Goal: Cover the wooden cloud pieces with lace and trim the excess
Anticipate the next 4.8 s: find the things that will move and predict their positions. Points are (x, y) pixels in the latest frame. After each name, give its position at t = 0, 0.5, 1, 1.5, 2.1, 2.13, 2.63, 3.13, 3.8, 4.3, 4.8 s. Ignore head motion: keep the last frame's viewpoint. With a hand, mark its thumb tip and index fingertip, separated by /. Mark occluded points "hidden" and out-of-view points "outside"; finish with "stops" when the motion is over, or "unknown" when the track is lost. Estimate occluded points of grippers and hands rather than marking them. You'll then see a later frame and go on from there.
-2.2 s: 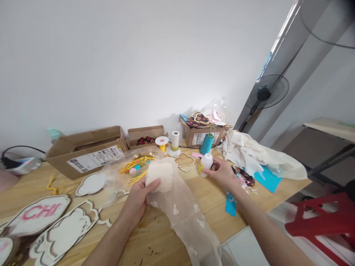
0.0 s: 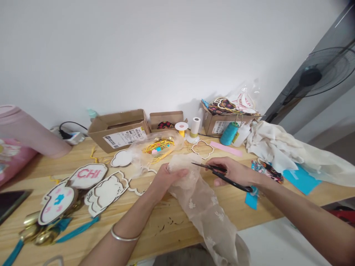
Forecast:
black scissors: (220, 173) (218, 176) (216, 174) (218, 173) (209, 173) (209, 173) (213, 171) (208, 171) (238, 165) (215, 221) hidden
lace-covered wooden cloud piece: (184, 171) (185, 173) (184, 173) (186, 174) (187, 176) (187, 176) (188, 177) (189, 181) (180, 169) (184, 154) (176, 159)
sheer cream lace strip: (211, 216) (209, 218) (208, 218) (209, 218) (210, 219) (210, 219) (210, 219) (211, 221) (213, 215) (223, 201) (221, 209)
left hand: (188, 171)/(189, 166) (189, 171)/(190, 167) (189, 172)/(189, 168) (191, 174)/(191, 170) (192, 175)/(192, 172) (192, 175)/(192, 172) (192, 176)/(193, 172) (193, 180)/(194, 175) (180, 164)/(186, 165) (181, 148)/(190, 146) (174, 156)/(182, 151)
right hand: (211, 185)/(206, 173) (209, 186)/(204, 175) (210, 182)/(207, 179) (213, 182)/(208, 178) (201, 181)/(204, 178) (201, 180)/(204, 179) (209, 180)/(208, 178) (201, 180)/(204, 178) (237, 155)/(220, 167) (214, 206)/(192, 209) unknown

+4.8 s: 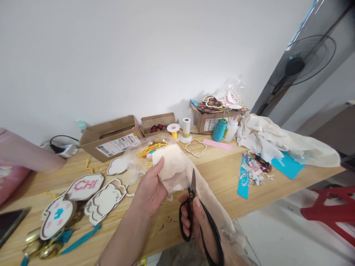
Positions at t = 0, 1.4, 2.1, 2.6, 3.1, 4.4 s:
black scissors: hidden hidden (191, 187) (190, 185) (193, 177) (229, 152)
lace-covered wooden cloud piece: (169, 162) (169, 162) (169, 165) (169, 166) (170, 169) (178, 168)
sheer cream lace strip: (212, 203) (212, 198) (214, 197) (213, 193) (217, 205) (217, 205)
left hand: (166, 159)/(174, 153) (165, 158)/(173, 156) (166, 162)/(172, 159) (167, 164)/(173, 161) (166, 165)/(173, 162) (177, 166)/(179, 162)

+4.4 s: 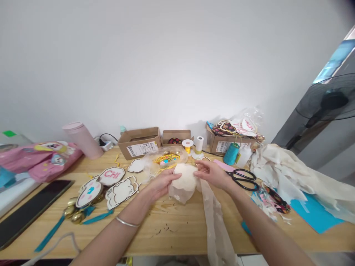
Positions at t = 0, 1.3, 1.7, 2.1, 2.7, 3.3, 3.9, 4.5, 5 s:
black scissors: (240, 178) (240, 178) (240, 178) (234, 176) (221, 182) (193, 170) (199, 169) (202, 163) (195, 176)
lace-covered wooden cloud piece: (185, 178) (185, 169) (183, 175) (180, 177) (179, 177) (178, 169) (178, 168) (171, 164) (171, 165)
left hand: (184, 176)/(187, 173) (179, 170)/(180, 164) (182, 171)/(183, 167) (180, 173)/(182, 167) (179, 172)/(180, 161) (180, 172)/(182, 161) (179, 171)/(181, 160) (176, 169)/(173, 157) (177, 169)/(175, 159)
right hand: (196, 173)/(196, 167) (188, 178)/(189, 170) (195, 169)/(195, 168) (241, 178)/(236, 173) (213, 181)/(212, 173) (187, 168)/(194, 165) (190, 169)/(198, 163) (193, 164)/(193, 158) (188, 179)/(189, 170)

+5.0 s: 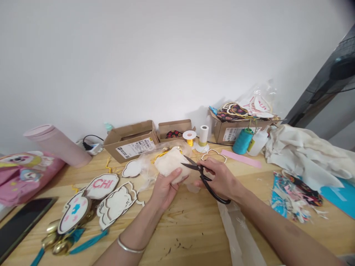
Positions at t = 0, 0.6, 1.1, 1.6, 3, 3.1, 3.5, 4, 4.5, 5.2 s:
black scissors: (205, 177) (203, 176) (205, 176) (206, 176) (209, 176) (209, 176) (208, 176) (209, 174) (215, 171) (212, 172)
lace-covered wooden cloud piece: (172, 165) (171, 164) (171, 165) (172, 165) (172, 165) (172, 165) (172, 165) (170, 164) (186, 178) (171, 163)
left hand: (181, 168)/(176, 156) (178, 167)/(172, 154) (179, 168)/(173, 156) (179, 169)/(173, 156) (180, 170)/(174, 156) (180, 170)/(175, 156) (180, 170)/(174, 156) (177, 167)/(173, 155) (183, 173)/(190, 168) (177, 167)/(174, 153)
right hand: (196, 180)/(196, 168) (196, 178)/(199, 172) (198, 177)/(202, 174) (199, 177)/(205, 173) (201, 179)/(205, 174) (201, 179)/(205, 174) (200, 179)/(208, 177) (202, 179)/(207, 172) (200, 175)/(199, 166) (200, 177)/(197, 170)

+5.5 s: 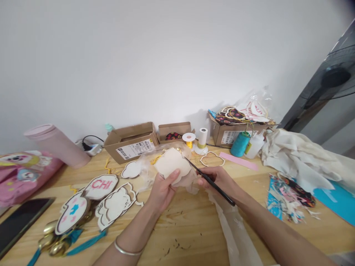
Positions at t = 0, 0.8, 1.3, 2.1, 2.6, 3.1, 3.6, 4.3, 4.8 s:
black scissors: (209, 180) (209, 181) (211, 180) (212, 178) (211, 168) (217, 167) (230, 162) (209, 177) (211, 179)
lace-covered wooden cloud piece: (172, 164) (172, 164) (172, 166) (173, 167) (176, 170) (185, 175) (182, 173) (173, 168) (174, 167)
left hand: (179, 169)/(175, 155) (178, 170)/(177, 158) (178, 171)/(177, 160) (178, 173)/(178, 160) (182, 176)/(182, 163) (190, 182)/(191, 168) (186, 179)/(186, 166) (180, 172)/(179, 160) (180, 173)/(179, 160)
right hand: (196, 183)/(196, 183) (197, 183)/(201, 186) (200, 184)/(203, 185) (203, 186)/(205, 182) (204, 171)/(200, 170) (206, 167)/(206, 158) (216, 166)/(218, 166) (200, 182)/(208, 179) (201, 181)/(213, 183)

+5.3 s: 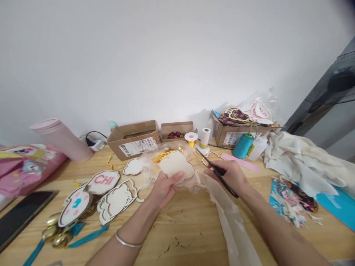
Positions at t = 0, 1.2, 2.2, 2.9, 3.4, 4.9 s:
black scissors: (216, 172) (213, 174) (216, 171) (207, 176) (209, 175) (235, 164)
lace-covered wooden cloud piece: (176, 166) (188, 171) (175, 164) (177, 165) stops
left hand: (182, 172)/(181, 159) (186, 172)/(179, 154) (183, 168)/(175, 154) (185, 169)/(178, 155) (185, 170)/(177, 155) (185, 173)/(181, 159)
right hand: (205, 170)/(212, 175) (201, 174)/(201, 169) (205, 171)/(202, 163) (198, 178)/(201, 168) (200, 179)/(203, 169) (221, 163)/(218, 158)

